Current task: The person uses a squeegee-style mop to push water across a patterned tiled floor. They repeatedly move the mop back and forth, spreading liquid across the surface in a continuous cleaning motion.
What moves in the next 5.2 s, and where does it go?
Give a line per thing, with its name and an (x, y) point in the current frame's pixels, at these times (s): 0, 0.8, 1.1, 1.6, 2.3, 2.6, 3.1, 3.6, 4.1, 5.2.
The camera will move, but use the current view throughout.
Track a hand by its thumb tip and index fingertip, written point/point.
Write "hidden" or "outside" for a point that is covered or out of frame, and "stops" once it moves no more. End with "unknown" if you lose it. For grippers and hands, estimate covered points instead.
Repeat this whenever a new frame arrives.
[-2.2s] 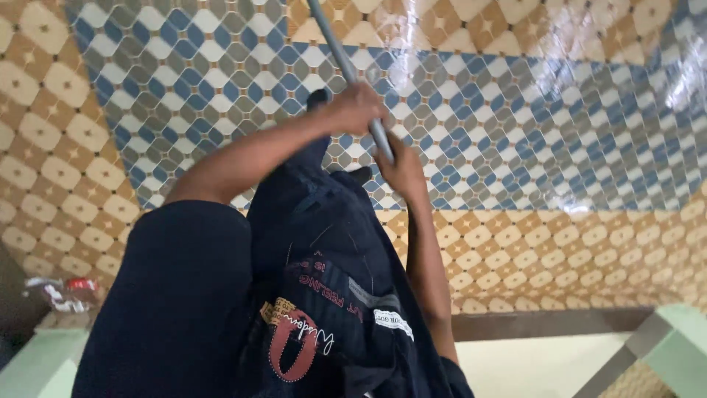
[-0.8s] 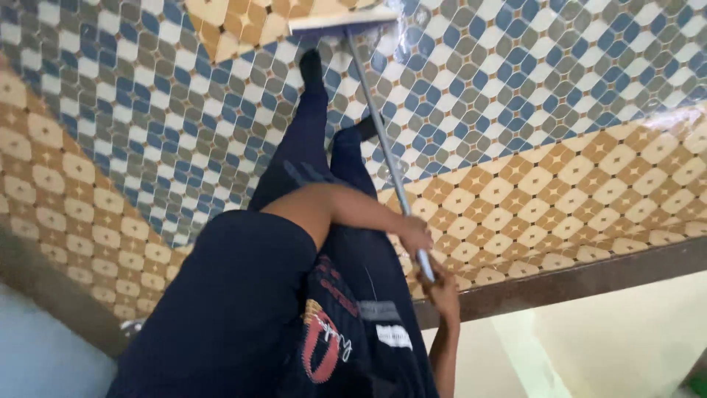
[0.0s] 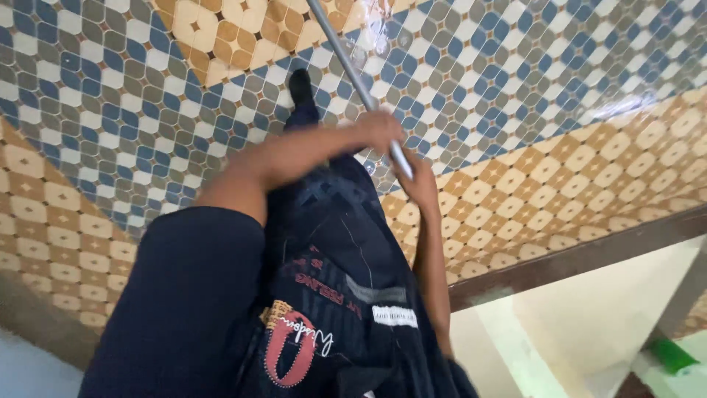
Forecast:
gray-handled floor squeegee: (342, 57) (403, 45) (424, 79) (391, 53) (404, 55) (410, 59) (422, 61) (422, 65) (433, 73) (452, 75)
left hand: (385, 157)/(389, 145) (413, 134)/(414, 131) (441, 175)/(447, 171) (422, 159)/(427, 159) (439, 153)/(451, 141) (622, 343)/(685, 339) outside outside (499, 154)/(534, 128) (464, 182)/(469, 176)
right hand: (392, 165)/(397, 142) (417, 145)/(428, 125) (465, 195)/(472, 173) (423, 174)/(425, 161) (431, 151)/(437, 137) (437, 144)/(442, 134) (446, 141)/(451, 133) (449, 143)/(456, 134) (475, 165)/(477, 151) (481, 198)/(485, 179)

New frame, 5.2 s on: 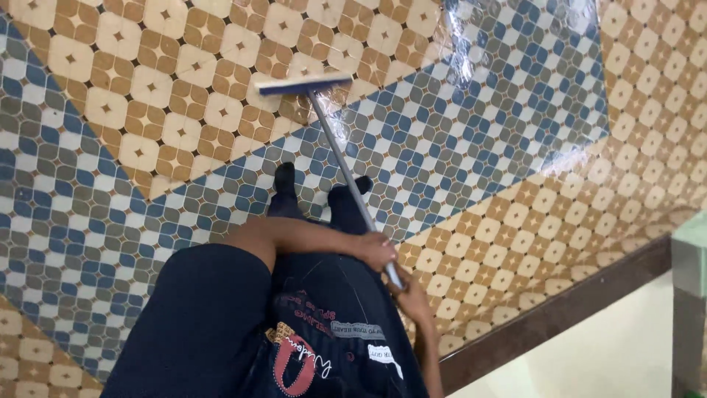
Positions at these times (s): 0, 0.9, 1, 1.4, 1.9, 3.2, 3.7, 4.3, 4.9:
gray-handled floor squeegee: (347, 175) (379, 116) (376, 126) outside (397, 74) (501, 4) (563, 83) outside outside
left hand: (380, 266)/(384, 259) (422, 203)/(423, 201) (419, 202)/(422, 201) (349, 72)/(349, 65) (446, 171)/(450, 168) (502, 92)/(502, 83) (558, 159)/(560, 160) (621, 82)/(622, 83) (611, 67)/(611, 61)
right hand: (387, 281)/(391, 261) (435, 217)/(435, 197) (434, 214)/(436, 193) (345, 71)/(349, 57) (468, 171)/(463, 153) (523, 82)/(525, 73) (598, 160)/(600, 147) (675, 72)/(675, 62) (657, 50)/(657, 41)

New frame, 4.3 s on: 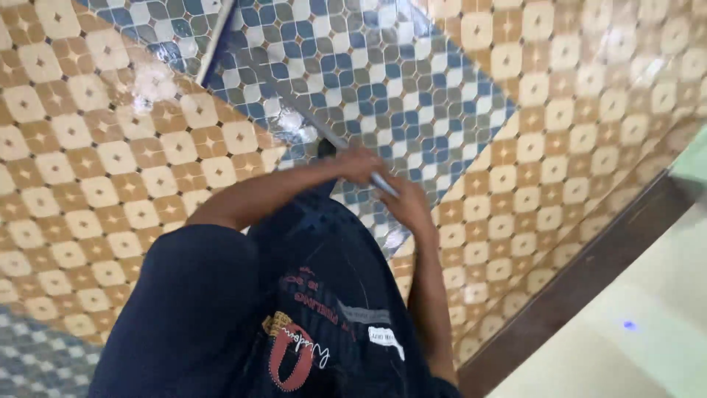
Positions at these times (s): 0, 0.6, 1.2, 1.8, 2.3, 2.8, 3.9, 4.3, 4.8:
gray-handled floor squeegee: (300, 108) (324, 52) (417, 23) outside outside outside (160, 85) (214, 132) (59, 147)
left hand: (372, 181)/(378, 174) (382, 135)/(384, 125) (507, 96)/(511, 87) outside outside outside (254, 81)/(249, 79) (313, 122)/(309, 118) (146, 134)/(149, 131)
right hand: (377, 192)/(379, 173) (387, 131)/(391, 111) (525, 80)/(528, 59) outside outside outside (249, 108)/(239, 90) (275, 150)/(258, 130) (123, 153)/(121, 141)

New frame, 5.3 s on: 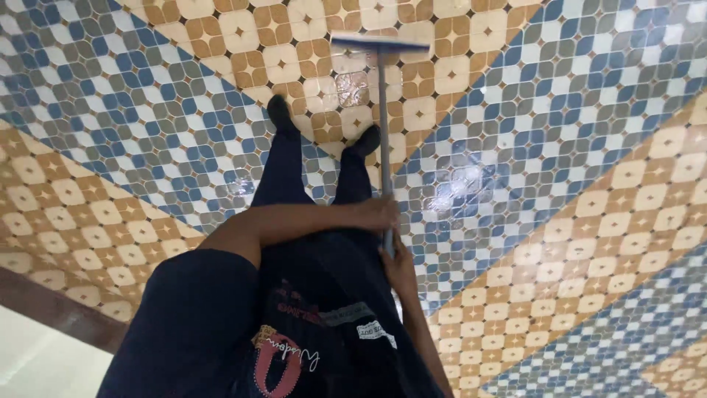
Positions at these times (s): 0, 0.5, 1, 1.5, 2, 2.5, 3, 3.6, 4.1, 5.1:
gray-handled floor squeegee: (384, 138) (341, 28) (254, 25) outside outside outside outside outside outside outside
left hand: (387, 225)/(390, 222) (356, 125)/(354, 128) (289, 104)/(296, 101) (200, 37)/(205, 36) outside (112, 36)/(119, 32) outside outside outside outside
right hand: (380, 246)/(395, 221) (325, 159)/(343, 133) (261, 125)/(277, 109) (124, 36)/(158, 16) outside (55, 33)/(91, 13) outside outside outside outside

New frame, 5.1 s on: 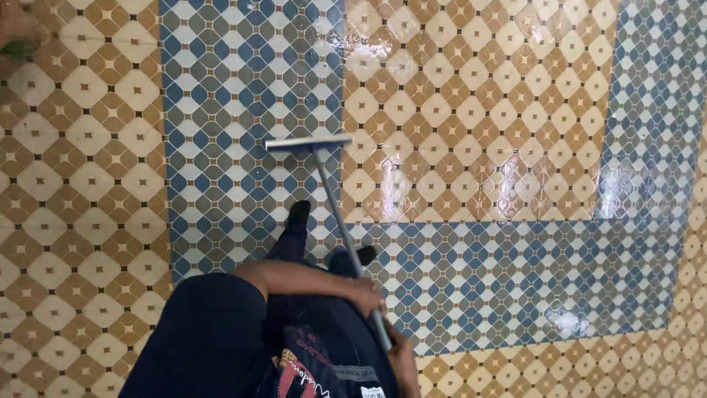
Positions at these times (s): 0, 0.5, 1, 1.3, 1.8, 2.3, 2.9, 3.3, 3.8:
gray-handled floor squeegee: (342, 229) (295, 159) (281, 294) (265, 257) (239, 258) (185, 296) outside outside outside
left hand: (365, 318)/(381, 316) (320, 229)/(323, 221) (291, 394)/(300, 390) (273, 354)/(276, 358) (249, 360)/(259, 358) (184, 357)/(187, 348) outside outside outside
right hand: (370, 341)/(380, 319) (314, 241)/(327, 219) outside (257, 384)/(276, 359) outside/(251, 378) (139, 390)/(170, 369) outside outside outside

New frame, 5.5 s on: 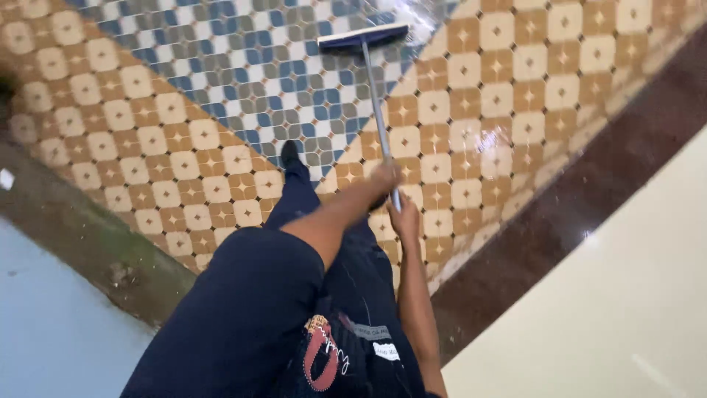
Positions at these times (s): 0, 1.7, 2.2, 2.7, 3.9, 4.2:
gray-handled floor squeegee: (378, 113) (330, 33) outside (440, 75) outside outside
left hand: (406, 173)/(401, 174) (397, 130)/(405, 133) (376, 62)/(375, 65) (478, 182)/(484, 183) (522, 49)/(522, 52) outside
right hand: (387, 201)/(395, 193) (392, 121)/(399, 107) (367, 66)/(373, 52) (487, 161)/(501, 143) (529, 37)/(538, 28) outside

